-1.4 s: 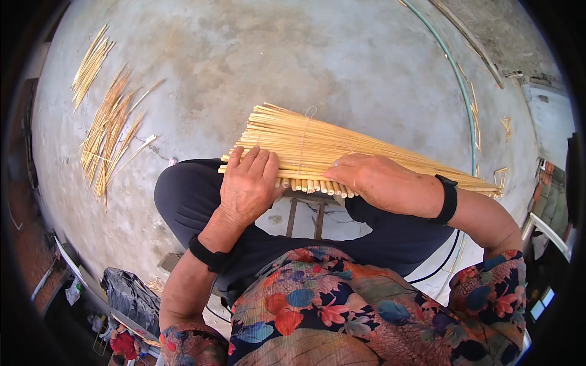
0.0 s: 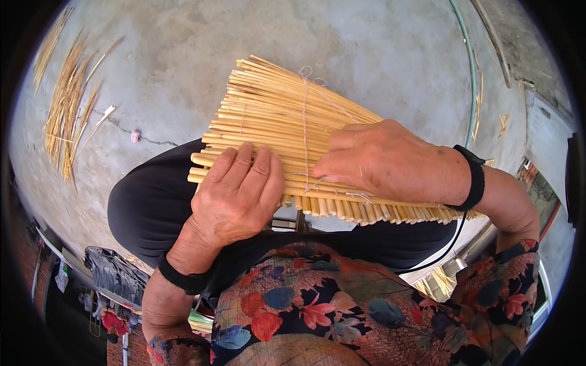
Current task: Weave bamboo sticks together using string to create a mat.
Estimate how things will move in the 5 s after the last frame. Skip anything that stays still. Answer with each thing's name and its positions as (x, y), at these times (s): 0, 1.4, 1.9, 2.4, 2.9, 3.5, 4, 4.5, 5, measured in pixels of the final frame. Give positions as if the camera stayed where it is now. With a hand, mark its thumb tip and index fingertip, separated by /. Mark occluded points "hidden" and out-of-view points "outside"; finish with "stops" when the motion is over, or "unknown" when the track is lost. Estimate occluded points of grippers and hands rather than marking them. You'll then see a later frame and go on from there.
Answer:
woven bamboo stick mat: (302, 142) (303, 155) (294, 153) (309, 156) (313, 157) (310, 163) (310, 166) (315, 161) (380, 173)
thin white string: (306, 128) (304, 136) (294, 123) (293, 107) (291, 100) (288, 102) (286, 104) (295, 95) hidden
metal needle: hidden (300, 184) (311, 177) (324, 170) hidden hidden hidden hidden (361, 81)
left hand: (268, 188)/(272, 154) (267, 194)/(274, 163) (266, 190)/(275, 160) (273, 184)/(277, 156) (273, 182)/(277, 156) (274, 180)/(274, 160) (272, 179)/(271, 159) (274, 163)/(273, 148) (324, 116)/(308, 93)
right hand: (336, 176)/(332, 170) (342, 190)/(347, 187) (350, 173)/(347, 169) (371, 149)/(365, 146) (362, 143)/(358, 142) (359, 148)/(352, 147) (352, 149)/(340, 147) (350, 136)/(338, 138) (405, 162)/(411, 105)

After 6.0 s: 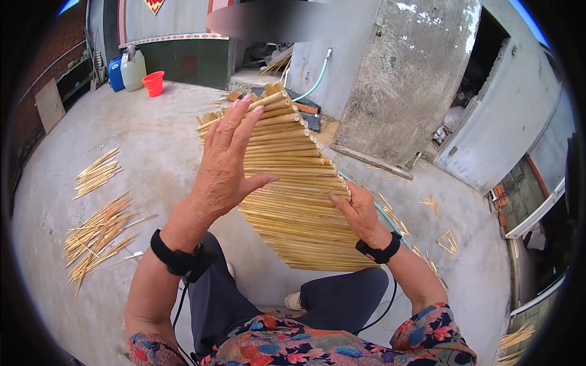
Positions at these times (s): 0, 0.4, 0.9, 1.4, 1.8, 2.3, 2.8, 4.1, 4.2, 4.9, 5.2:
woven bamboo stick mat: (288, 188) (269, 205) (241, 251) (222, 249) (219, 244) (216, 237) (211, 236) hidden hidden (224, 239) (219, 233)
left hand: (269, 177)/(261, 106) (275, 177)/(297, 97) (213, 240)/(221, 202) (193, 240)/(193, 231) (189, 246)/(195, 232) (192, 247)/(199, 228) (188, 246)/(197, 227) unknown
right hand: (329, 196)/(331, 182) (320, 219)/(321, 202) (266, 255)/(265, 237) (252, 277)/(248, 248) (250, 254)/(242, 232) (240, 224)/(237, 220) (237, 224)/(234, 219) (235, 223)/(230, 222) (234, 223)/(229, 222) (229, 230)/(223, 228) (245, 225)/(242, 226)

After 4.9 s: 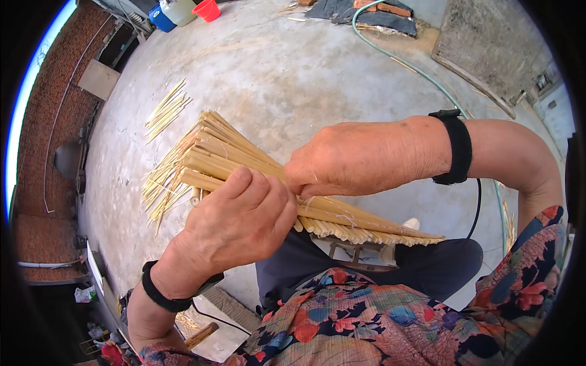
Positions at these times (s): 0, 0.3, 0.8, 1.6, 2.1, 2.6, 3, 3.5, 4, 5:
woven bamboo stick mat: (304, 203) (298, 194) (331, 199) (316, 190) (319, 174) (346, 159) (354, 151) stops
left hand: (271, 211)/(279, 189) (271, 220)/(281, 198) (280, 170)/(281, 162) (306, 140)/(306, 135) (233, 176)/(229, 160) (298, 215)/(297, 206) (302, 213)/(301, 205) (304, 208)/(302, 200) (323, 178)/(321, 154) (319, 149)/(309, 129)
right hand: (312, 194)/(304, 187) (336, 182)/(332, 182) (362, 132)/(359, 129) (333, 156)/(337, 139) (356, 141)/(359, 128) (400, 131)/(399, 119) (420, 133)/(419, 123) (430, 143)/(428, 134) (432, 157)/(435, 140) (433, 160)/(440, 160)

